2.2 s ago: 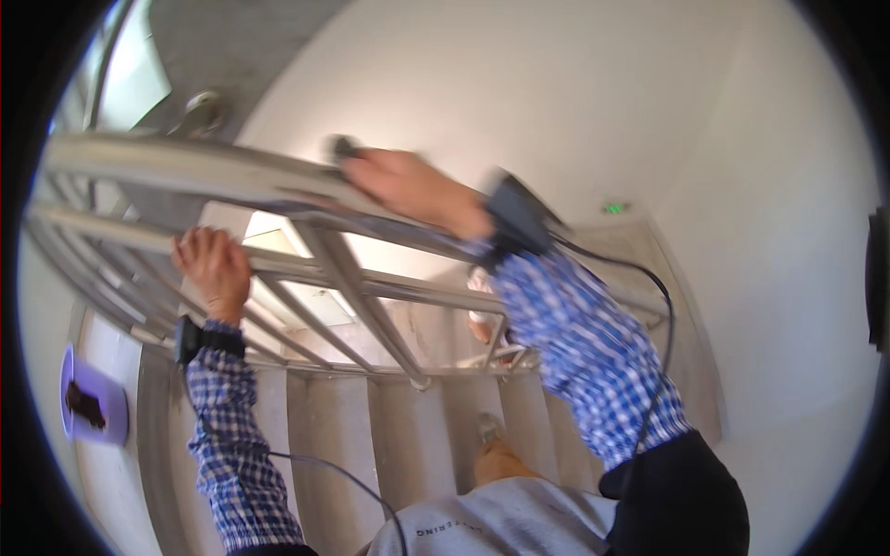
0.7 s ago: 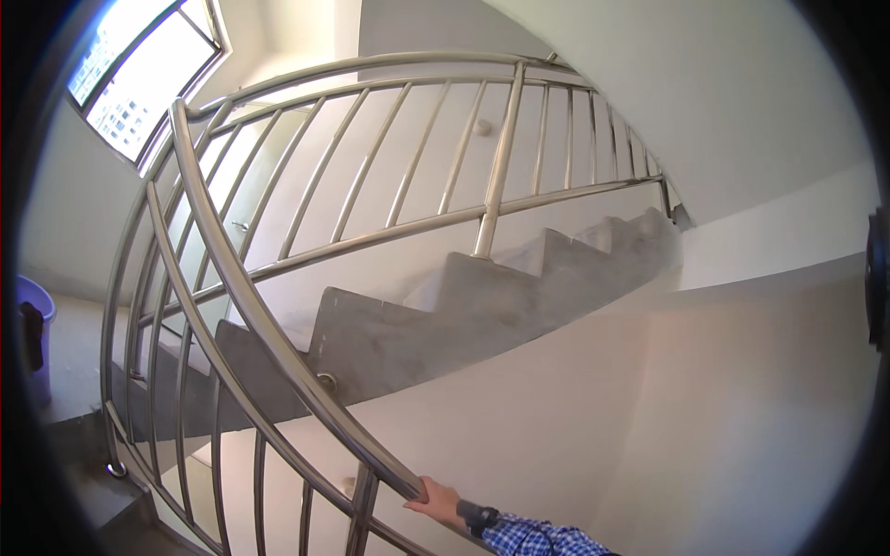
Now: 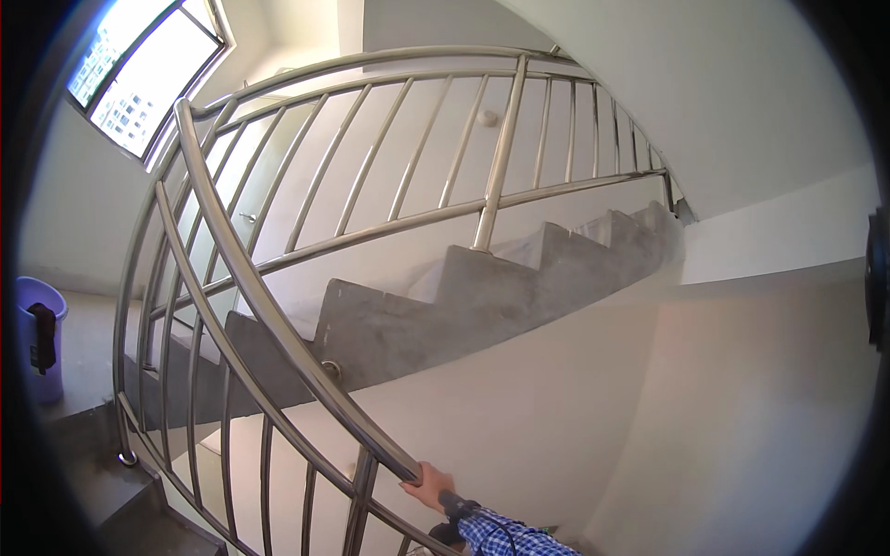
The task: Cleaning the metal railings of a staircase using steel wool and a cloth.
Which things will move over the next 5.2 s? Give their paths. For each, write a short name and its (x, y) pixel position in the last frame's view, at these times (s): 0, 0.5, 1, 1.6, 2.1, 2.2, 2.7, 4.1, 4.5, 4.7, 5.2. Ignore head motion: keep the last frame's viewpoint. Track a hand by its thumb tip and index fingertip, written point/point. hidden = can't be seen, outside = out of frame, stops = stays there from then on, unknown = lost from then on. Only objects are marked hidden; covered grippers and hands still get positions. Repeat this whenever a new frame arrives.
gray steel wool scrubber: hidden outside (261, 527) (240, 475) (239, 445) (231, 448) outside (203, 524) (227, 513) (249, 535) outside
left hand: outside outside (259, 523)/(258, 523) (249, 478)/(241, 467) (215, 435)/(230, 434) (219, 440)/(226, 440) outside (199, 527)/(199, 522) (239, 525)/(228, 511) (260, 549)/(251, 531) outside
right hand: (402, 484)/(420, 467) (418, 491)/(434, 475) (420, 486)/(434, 468) (414, 483)/(430, 463) (414, 483)/(430, 461) (414, 484)/(426, 467) (425, 481)/(436, 458) (449, 499)/(466, 477) (356, 522)/(360, 502) (263, 536)/(266, 534) (234, 465)/(231, 447)

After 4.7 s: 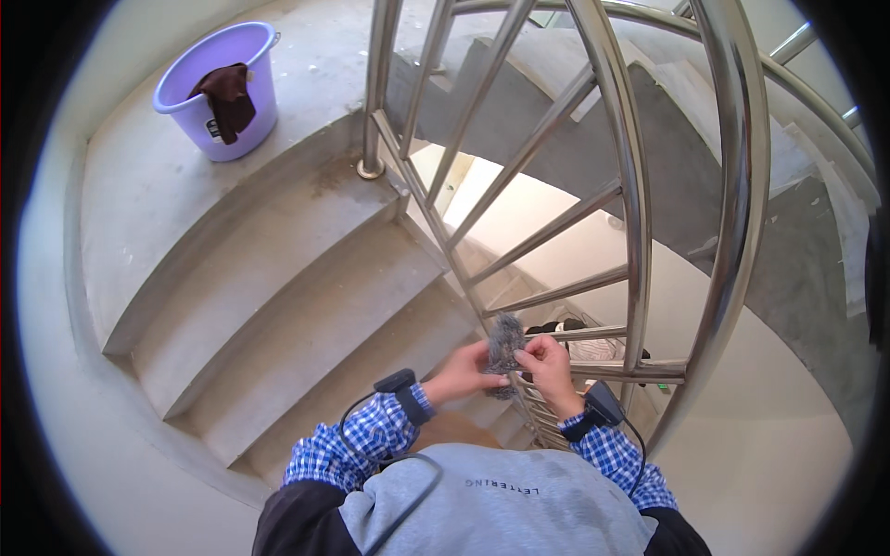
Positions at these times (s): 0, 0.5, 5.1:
gray steel wool scrubber: (505, 347) (405, 330) (454, 254)
left hand: (506, 378)/(511, 348) (417, 328)/(412, 320) (450, 272)/(452, 255)
right hand: (518, 353)/(523, 350) (558, 328)/(571, 309) unknown

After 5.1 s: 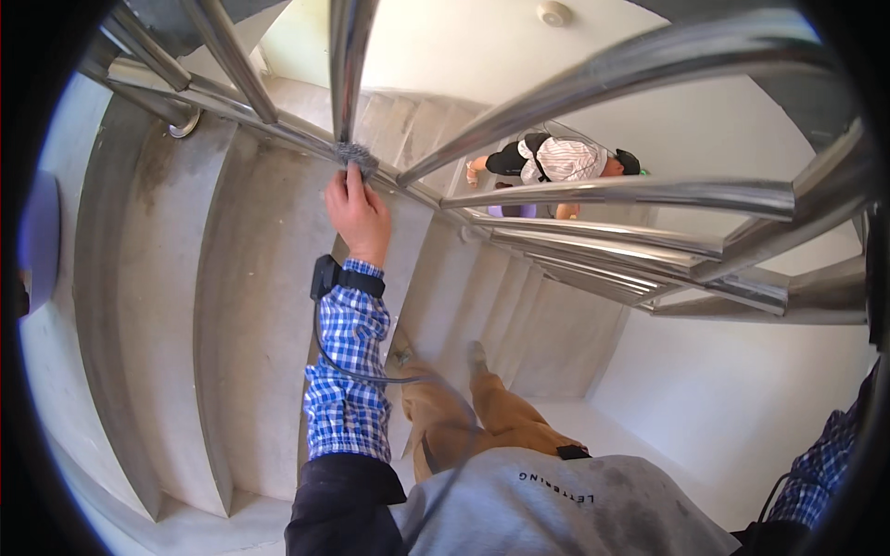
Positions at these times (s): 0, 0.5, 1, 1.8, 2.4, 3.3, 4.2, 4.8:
gray steel wool scrubber: (355, 157) (374, 161) (368, 285) (420, 245) (398, 143) (395, 214) (440, 198) (440, 206)
left hand: (362, 185)/(353, 160) (374, 200)/(367, 173) (369, 290)/(358, 271) (423, 288)/(403, 270) (450, 287)/(441, 279) (462, 292)/(461, 287) (458, 296)/(455, 295) (455, 286)/(454, 286)

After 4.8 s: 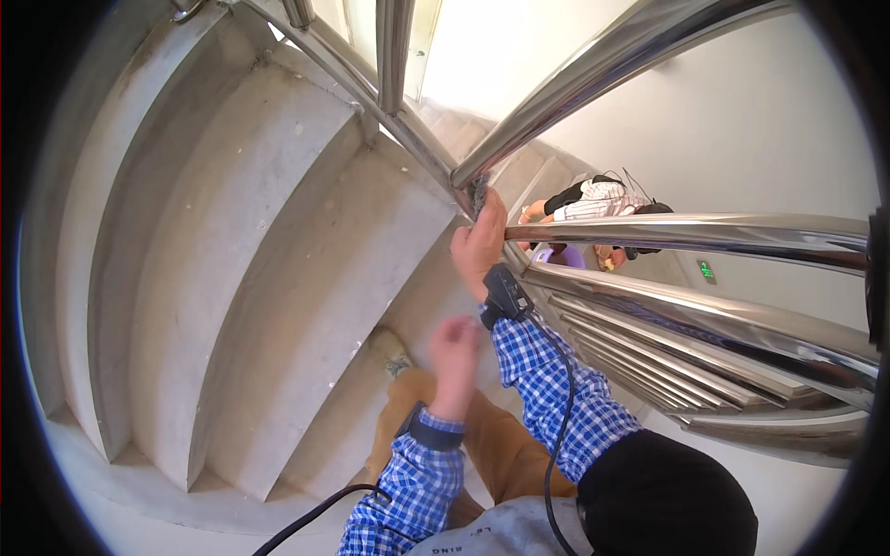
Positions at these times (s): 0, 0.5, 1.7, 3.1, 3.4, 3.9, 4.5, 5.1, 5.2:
gray steel wool scrubber: (478, 192) (541, 186) (476, 191) (520, 223) (499, 236) (506, 250) (488, 270) (502, 323) (471, 329)
left hand: (472, 321)/(471, 320) (456, 329)/(454, 329) (461, 324)/(458, 320) (481, 346)/(482, 345) (472, 336)/(472, 337) (466, 332)/(467, 335) (479, 333)/(479, 335) (495, 330)/(484, 329) (489, 331)/(476, 325)
right hand: (475, 218)/(489, 185) (505, 210)/(561, 169) (472, 207)/(491, 177) (510, 212)/(529, 211) (505, 231)/(519, 216) (510, 244)/(535, 222) (508, 280)/(507, 247) (505, 335)/(522, 306) (484, 354)/(494, 319)

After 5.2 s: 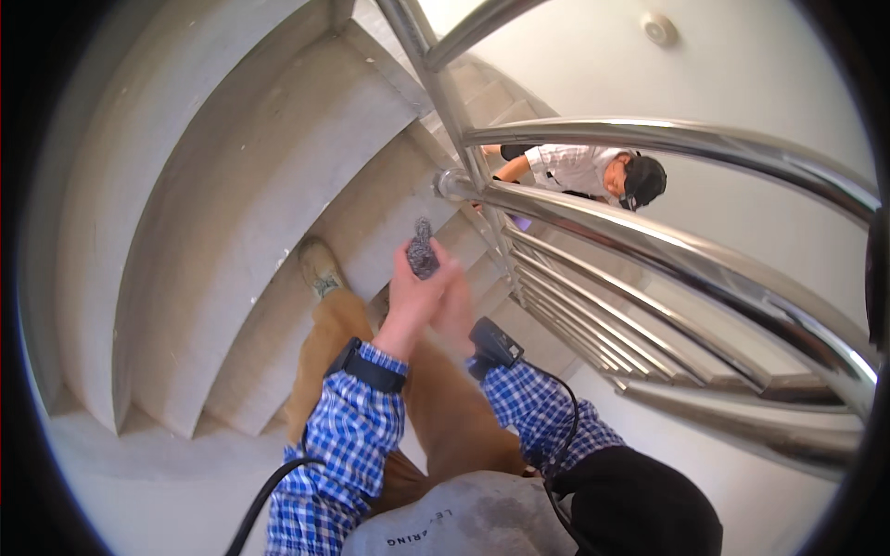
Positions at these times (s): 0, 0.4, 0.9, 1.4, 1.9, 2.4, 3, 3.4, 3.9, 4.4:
gray steel wool scrubber: (423, 250) (483, 186) (477, 201) (497, 189) (499, 218) (469, 162) (455, 155) (476, 220) (452, 202) (477, 196)
left hand: (444, 255)/(428, 247) (492, 207)/(478, 181) (485, 209)/(476, 200) (483, 182)/(493, 178) (483, 215)/(484, 213) (458, 169)/(459, 162) (456, 187)/(463, 167) (467, 236)/(469, 222) (453, 200)/(451, 187) (481, 201)/(483, 192)
right hand: (433, 281)/(451, 242) (541, 338)/(554, 307) (517, 339)/(521, 320) (511, 329)/(509, 319) (498, 314)/(496, 304) (488, 311)/(487, 304) (471, 279)/(471, 270) (480, 234)/(484, 228) (469, 206)/(484, 197) (490, 211)/(498, 196)

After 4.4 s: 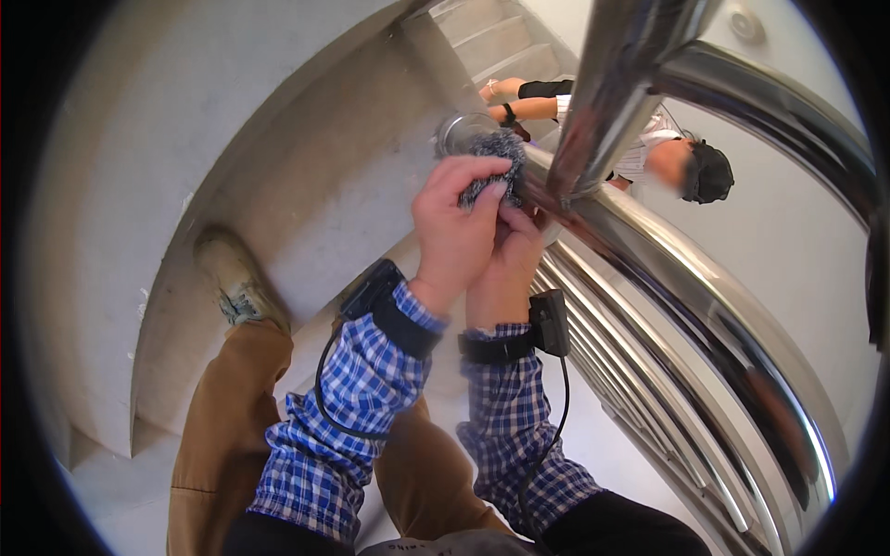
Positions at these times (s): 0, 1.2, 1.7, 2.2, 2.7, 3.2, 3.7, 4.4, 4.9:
gray steel wool scrubber: (495, 164) (486, 158) (514, 79) (416, 114) (415, 111) (503, 143) (526, 179) (527, 135) (319, 233)
left hand: (504, 178)/(511, 160) (485, 183)/(492, 173) (567, 115)/(579, 125) (510, 103)/(525, 127) (487, 123)/(483, 128) (501, 118)/(516, 112) (506, 133)/(502, 111) (504, 150)/(512, 127) (278, 252)/(282, 204)
right hand: (514, 193)/(529, 167) (482, 189)/(495, 176) (461, 165)/(470, 152) (481, 235)/(482, 222) (454, 249)/(450, 236) (456, 259)/(452, 249) (454, 280)/(447, 266) (481, 259)/(476, 246) (388, 266)/(391, 202)

